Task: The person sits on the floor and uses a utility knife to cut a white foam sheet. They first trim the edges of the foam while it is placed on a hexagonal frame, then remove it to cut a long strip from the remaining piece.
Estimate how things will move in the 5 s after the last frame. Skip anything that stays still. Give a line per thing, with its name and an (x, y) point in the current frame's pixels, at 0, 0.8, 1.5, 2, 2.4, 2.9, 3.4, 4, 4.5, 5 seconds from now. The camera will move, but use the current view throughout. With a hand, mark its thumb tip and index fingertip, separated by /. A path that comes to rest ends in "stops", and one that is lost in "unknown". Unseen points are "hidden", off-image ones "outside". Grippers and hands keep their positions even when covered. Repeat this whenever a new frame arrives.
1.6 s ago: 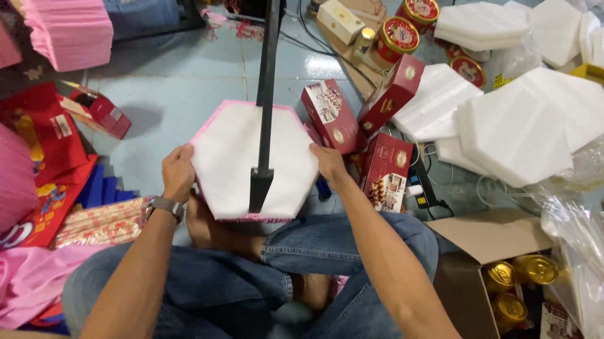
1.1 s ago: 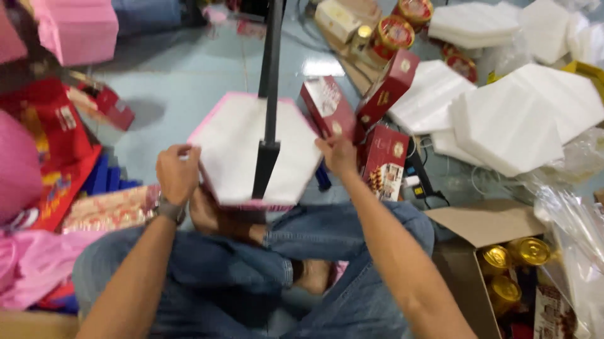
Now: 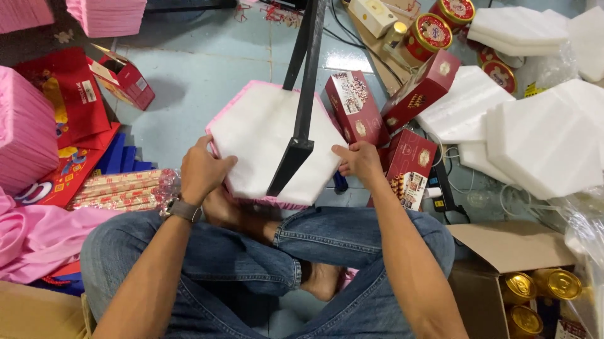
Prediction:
white hexagonal foam sheet: (272, 143) (271, 145) (272, 142) (285, 151) (295, 156) (298, 160) (302, 162) (407, 146) (375, 133) (344, 177)
pink hexagonal basket with black handle: (274, 149) (274, 149) (274, 149) (274, 149) (274, 149) (274, 149) (274, 149) (274, 149) (248, 107) (232, 90)
left hand: (231, 158)/(208, 138) (245, 190)/(214, 156) (237, 132)/(214, 113) (240, 137)/(223, 116) (263, 122)/(248, 109) (282, 106)/(276, 99) (290, 106)/(280, 93) (340, 223)/(314, 161) (215, 69)/(211, 58) (364, 227)/(351, 163)
right hand: (335, 147)/(352, 148) (317, 180)/(321, 190) (327, 143)/(343, 154) (332, 148)/(349, 138) (333, 139)/(343, 139) (319, 130)/(326, 127) (332, 133)/(342, 130) (458, 141)/(472, 133) (448, 163)/(461, 143) (373, 187)/(376, 159)

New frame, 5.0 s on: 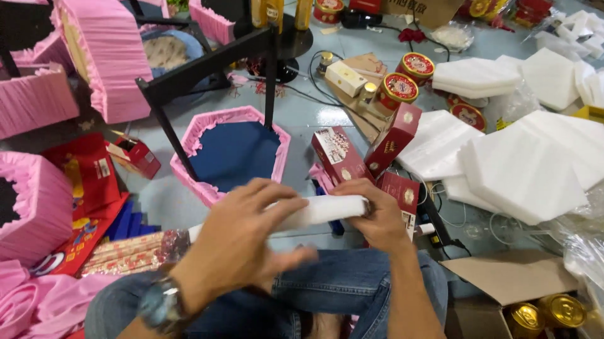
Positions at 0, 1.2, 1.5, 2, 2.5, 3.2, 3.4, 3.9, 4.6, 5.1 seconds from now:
white hexagonal foam sheet: (307, 213) (249, 218) (251, 218) (253, 216) (255, 213) stops
blue utility knife: (335, 224) (330, 219) (270, 261) (256, 253) (277, 237) (272, 238) (273, 237) (270, 236) (264, 230) (258, 231)
left hand: (319, 252)/(305, 199) (222, 202)/(227, 189) (224, 205)/(227, 191) (224, 205)/(225, 195) (238, 207)/(233, 190) (240, 205)/(237, 190) (237, 205)/(234, 189) (234, 205)/(231, 191) (230, 200)/(228, 193) (230, 200)/(228, 194)
right hand: (339, 221)/(336, 196) (323, 257)/(318, 231) (275, 303)/(274, 255) (257, 294)/(260, 245) (285, 270)/(286, 238) (277, 273)/(280, 238) (282, 270)/(281, 238) (280, 269)/(278, 239) (277, 262)/(273, 232) (268, 266)/(270, 233)

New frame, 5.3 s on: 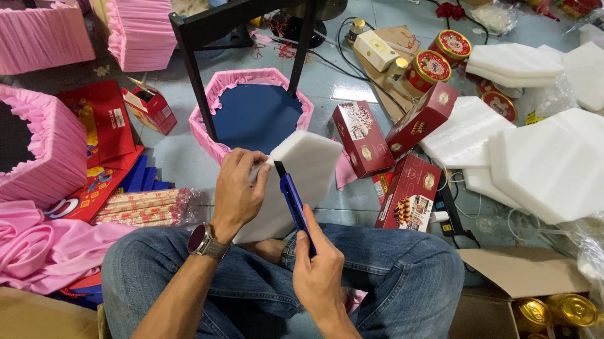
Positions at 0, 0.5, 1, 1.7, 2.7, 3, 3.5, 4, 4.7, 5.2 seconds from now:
white hexagonal foam sheet: (294, 184) (289, 185) (290, 186) (290, 187) (288, 185) (288, 185) (289, 187) (283, 191) (292, 181) (298, 177)
blue utility knife: (293, 203) (292, 202) (292, 204) (286, 207) (285, 204) (285, 205) (289, 206) (341, 204) (331, 156) (284, 203)
left hand: (266, 167)/(265, 161) (264, 167)/(263, 158) (266, 168)/(262, 163) (261, 168)/(258, 164) (259, 173)/(257, 169) (259, 170)/(256, 166) (259, 169)/(256, 164) (257, 169)/(256, 166) (252, 160)/(250, 162) (258, 168)/(254, 164)
right hand: (301, 238)/(307, 207) (301, 239)/(306, 207) (301, 234)/(303, 205) (293, 238)/(296, 207) (295, 231)/(291, 202) (294, 232)/(292, 201) (299, 232)/(296, 204) (340, 237)/(341, 213) (326, 174)/(320, 173) (297, 236)/(294, 206)

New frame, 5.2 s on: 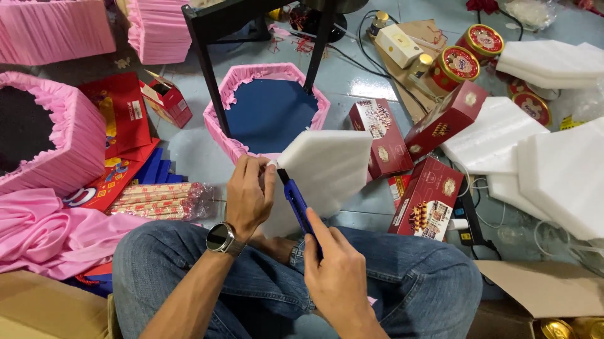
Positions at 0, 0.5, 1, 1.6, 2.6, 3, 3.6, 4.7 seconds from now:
white hexagonal foam sheet: (313, 179) (318, 177) (326, 184) (317, 180) (313, 124) (344, 127) (335, 193) (320, 186)
blue utility knife: (297, 207) (295, 199) (300, 205) (305, 215) (430, 164) (479, 174) (392, 116) (314, 196)
left hand: (272, 167)/(268, 164) (278, 169)/(273, 165) (280, 173)/(278, 165) (259, 164)/(261, 163) (246, 145)/(232, 136) (279, 165)/(251, 150) (326, 174)/(321, 165) (289, 165)/(294, 150)
right hand: (309, 242)/(308, 211) (306, 233)/(306, 204) (313, 240)/(311, 210) (322, 261)/(321, 223) (399, 170)/(405, 174) (424, 180)/(447, 180) (359, 166)/(380, 136) (321, 233)/(321, 196)

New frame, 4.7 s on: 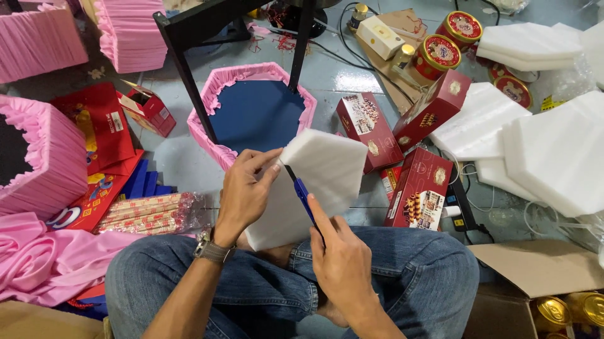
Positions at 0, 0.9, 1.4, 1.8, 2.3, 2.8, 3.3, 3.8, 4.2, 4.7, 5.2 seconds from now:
blue utility knife: (304, 198) (301, 197) (298, 196) (295, 199) (295, 202) (297, 205) (311, 204) (296, 194) (291, 185) (293, 188) (300, 192)
left hand: (276, 168)/(280, 153) (281, 168)/(279, 163) (281, 167)/(278, 161) (279, 168)/(278, 163) (279, 167)/(276, 165) (279, 171)/(277, 164) (276, 168)/(276, 162) (273, 168)/(273, 163) (273, 172)/(273, 168) (276, 174)/(272, 175) (280, 180)/(277, 179)
right hand: (314, 234)/(310, 197) (308, 233)/(310, 196) (305, 231)/(307, 197) (300, 230)/(304, 197) (303, 234)/(303, 201) (305, 235)/(304, 201) (322, 245)/(318, 202) (304, 238)/(306, 198) (306, 241)/(299, 193) (306, 237)/(301, 197) (313, 228)/(309, 189)

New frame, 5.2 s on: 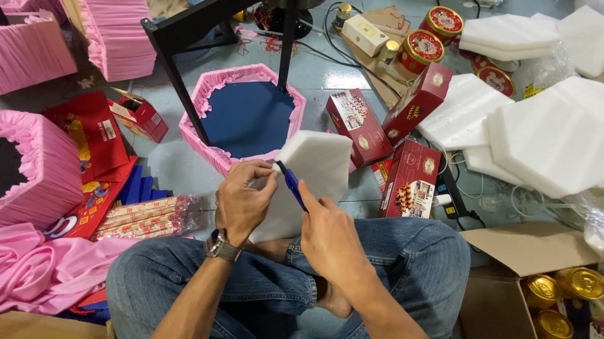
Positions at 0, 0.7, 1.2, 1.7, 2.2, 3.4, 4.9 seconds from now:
white hexagonal foam sheet: (304, 179) (309, 178) (310, 180) (310, 180) (315, 188) (277, 152) (346, 151)
blue utility knife: (293, 186) (291, 189) (288, 193) (288, 195) (298, 204) (407, 176) (430, 176)
left hand: (274, 176)/(271, 175) (279, 177)/(274, 169) (272, 172)/(270, 169) (270, 173)/(267, 168) (261, 170)/(263, 170) (232, 153)/(219, 144) (267, 180)/(262, 162)
right hand: (307, 220)/(302, 183) (302, 225)/(300, 191) (300, 224)/(298, 193) (300, 223)/(297, 193) (311, 233)/(304, 198) (384, 181)/(389, 177) (407, 164)/(419, 171)

